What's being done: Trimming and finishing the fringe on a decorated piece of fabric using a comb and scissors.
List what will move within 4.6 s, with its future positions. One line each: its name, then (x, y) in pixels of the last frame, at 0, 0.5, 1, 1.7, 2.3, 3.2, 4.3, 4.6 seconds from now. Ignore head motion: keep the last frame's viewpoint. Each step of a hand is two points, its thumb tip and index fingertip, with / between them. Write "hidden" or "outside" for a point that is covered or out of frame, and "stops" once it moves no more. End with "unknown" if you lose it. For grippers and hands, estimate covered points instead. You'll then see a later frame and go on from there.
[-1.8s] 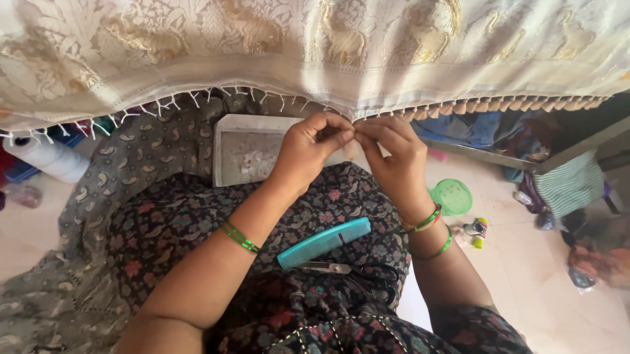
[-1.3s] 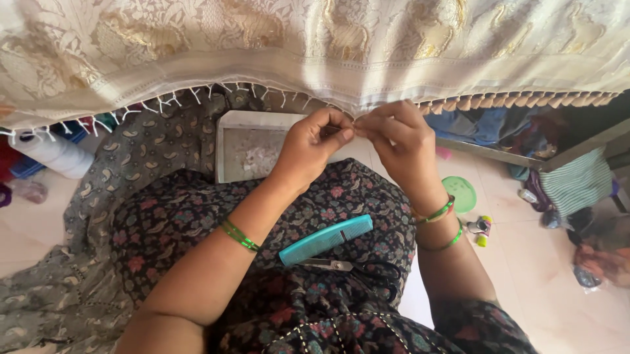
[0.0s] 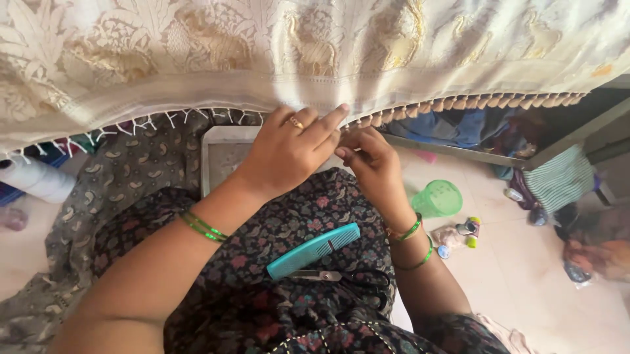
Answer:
beige tassel thread bundle: hidden (325, 154) (327, 153) (327, 141) (320, 125) (322, 142) (337, 138) (330, 147)
left hand: (330, 145)/(330, 133) (324, 139)/(326, 134) (326, 125)/(318, 128) (328, 123)/(321, 123) (316, 118)/(308, 118) (324, 128)/(317, 129) (340, 142)/(339, 135) (330, 140)/(329, 140)
right hand: (338, 152)/(341, 148) (342, 146)/(341, 139) (353, 138)/(339, 132) (358, 135)/(344, 125) (371, 124)/(366, 103) (343, 135)/(339, 129) (350, 138)/(346, 133) (345, 138)/(345, 117)

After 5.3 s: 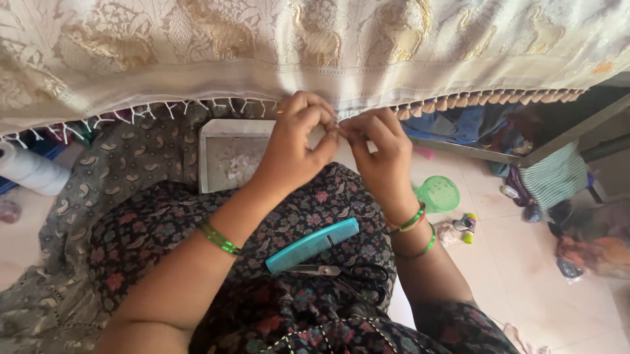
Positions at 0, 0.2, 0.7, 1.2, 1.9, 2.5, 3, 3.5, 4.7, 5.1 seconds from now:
black-handled scissors: (336, 271) (336, 271) (336, 271) (336, 271) (336, 271) (339, 270) (376, 230) (377, 190) (401, 156) (382, 141)
beige tassel thread bundle: (334, 138) (328, 161) (332, 150) (354, 152) (328, 139) (335, 119) (331, 147) (320, 128) (332, 122) (324, 141)
left hand: (334, 133)/(327, 129) (338, 136)/(331, 130) (339, 137)/(334, 132) (332, 126)/(325, 126) (326, 150)/(326, 147) (331, 126)/(327, 127) (333, 136)/(329, 137) (317, 124)/(312, 125) (333, 123)/(340, 129) (328, 128)/(337, 134)
right hand: (345, 132)/(345, 125) (347, 135)/(348, 129) (345, 143)/(347, 128) (363, 134)/(368, 129) (332, 165)/(330, 163) (371, 297)/(360, 276) (382, 274)/(385, 260) (393, 228)/(394, 229) (417, 197)/(435, 177) (396, 181)/(421, 158)

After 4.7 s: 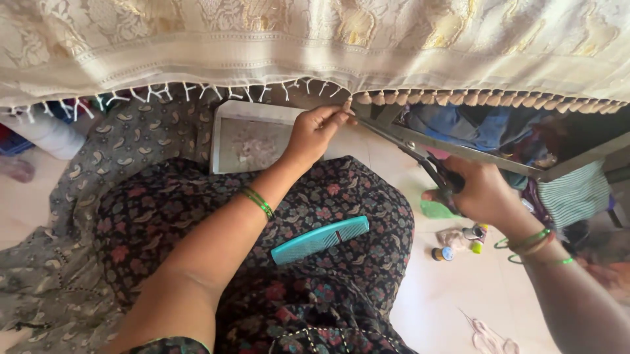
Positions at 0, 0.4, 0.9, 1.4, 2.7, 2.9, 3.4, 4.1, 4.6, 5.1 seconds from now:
black-handled scissors: (413, 152) (396, 135) (393, 137) (332, 253) (331, 241) stops
beige tassel thread bundle: (345, 114) (335, 133) (340, 125) (314, 145) (346, 163) (398, 172) (383, 179) (340, 164) (342, 139) (348, 146)
left hand: (346, 115)/(353, 122) (340, 120)/(348, 126) (337, 119)/(343, 122) (311, 137)/(319, 142) (306, 181)/(299, 182) (334, 139)/(327, 122) (347, 109)/(356, 115) (329, 118)/(331, 115) (335, 134)/(337, 132) (340, 142)/(342, 140)
right hand: (425, 197)/(445, 177) (406, 179)/(433, 157) (407, 180)/(428, 166) (366, 260)/(358, 246) (393, 140)/(390, 138) (426, 148)/(426, 147) (405, 154)/(407, 153) (353, 162)/(358, 158) (358, 142)/(349, 127) (368, 141)/(356, 128)

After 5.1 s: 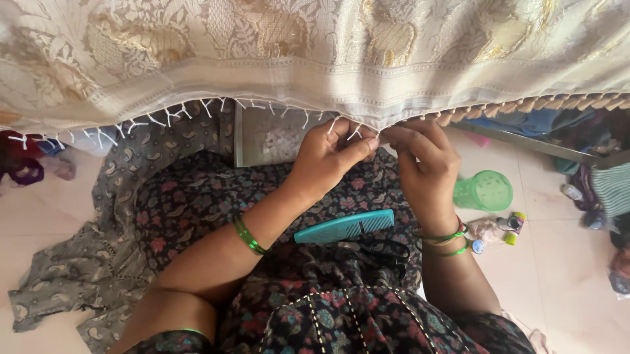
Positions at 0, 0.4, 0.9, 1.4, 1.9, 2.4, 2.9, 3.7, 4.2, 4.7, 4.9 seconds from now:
beige tassel thread bundle: (379, 148) (379, 153) (369, 164) (375, 162) (376, 150) (370, 166) (404, 132) (422, 129) (383, 184) (365, 153) (357, 144)
left hand: (371, 143)/(373, 140) (373, 146)/(374, 144) (379, 133)/(384, 121) (388, 139)/(398, 144) (382, 126)/(389, 145) (387, 123)/(396, 137) (394, 128)/(402, 126) (376, 149)/(384, 149) (371, 145)/(372, 140) (365, 144)/(373, 150) (354, 140)/(357, 138)
right hand: (402, 142)/(389, 130) (391, 140)/(392, 131) (420, 133)/(421, 130) (411, 135)/(417, 126) (413, 127)/(425, 131) (428, 122)/(440, 123) (450, 106)/(466, 108) (510, 104)/(518, 99) (446, 169)/(432, 167) (391, 126)/(380, 138) (373, 132)/(362, 141)

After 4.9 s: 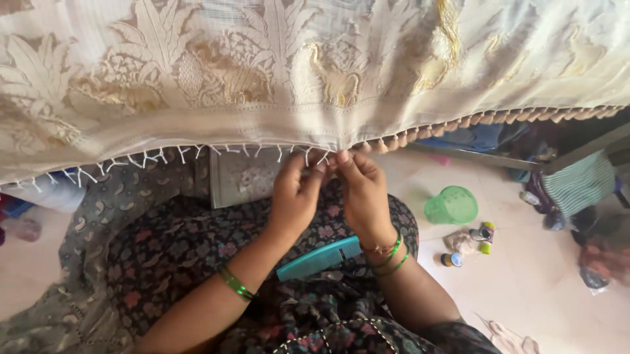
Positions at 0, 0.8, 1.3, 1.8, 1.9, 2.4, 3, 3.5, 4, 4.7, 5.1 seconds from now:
turquoise comb: (319, 258) (325, 259) (398, 160) (388, 178) (383, 200) (313, 261) stops
beige tassel thread bundle: (330, 169) (340, 171) (335, 152) (337, 161) (330, 172) (335, 170) (347, 166) (344, 164) (345, 166) (334, 160) (342, 172)
left hand: (326, 166)/(329, 163) (343, 154)/(352, 169) (335, 146)/(339, 160) (335, 149)/(341, 157) (333, 145)/(341, 156) (336, 167)/(344, 165) (348, 152)/(357, 158) (338, 171)/(333, 162) (345, 158)/(354, 159) (339, 152)/(342, 153) (345, 158)/(351, 161)
right hand: (343, 156)/(334, 165) (328, 270)/(320, 248) (373, 167)/(371, 161) (381, 188)/(364, 173) (371, 203)/(359, 195) (341, 156)/(338, 151) (358, 162)/(343, 163) (348, 148)/(337, 155) (352, 167)/(344, 160) (471, 61)/(454, 64) (359, 187)/(354, 179)

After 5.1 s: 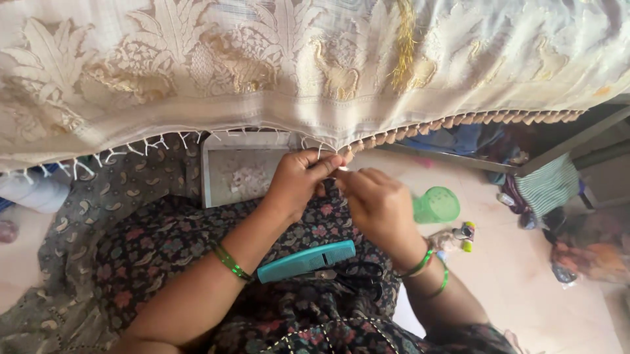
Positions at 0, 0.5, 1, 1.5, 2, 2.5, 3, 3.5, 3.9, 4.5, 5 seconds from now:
beige tassel thread bundle: (333, 174) (326, 163) (329, 167) (331, 168) (333, 170) (318, 168) (319, 176) (313, 148) (310, 171) (316, 159) hidden
left hand: (336, 160)/(342, 163) (317, 146)/(328, 149) (326, 150)/(335, 155) (330, 162)/(338, 165) (332, 151)/(339, 158) (324, 153)/(330, 156) (326, 164)/(329, 167) (309, 145)/(311, 140) (318, 153)/(317, 154) (318, 155)/(318, 153) (307, 151)/(306, 148)
right hand: (351, 186)/(346, 179) (514, 179)/(497, 183) (488, 171)/(494, 169) (331, 199)/(315, 161) (342, 208)/(351, 177) (330, 192)/(330, 186) (336, 141)/(329, 138) (312, 112)/(314, 109) (324, 138)/(324, 121) (340, 174)/(334, 171) (305, 134)/(303, 126)

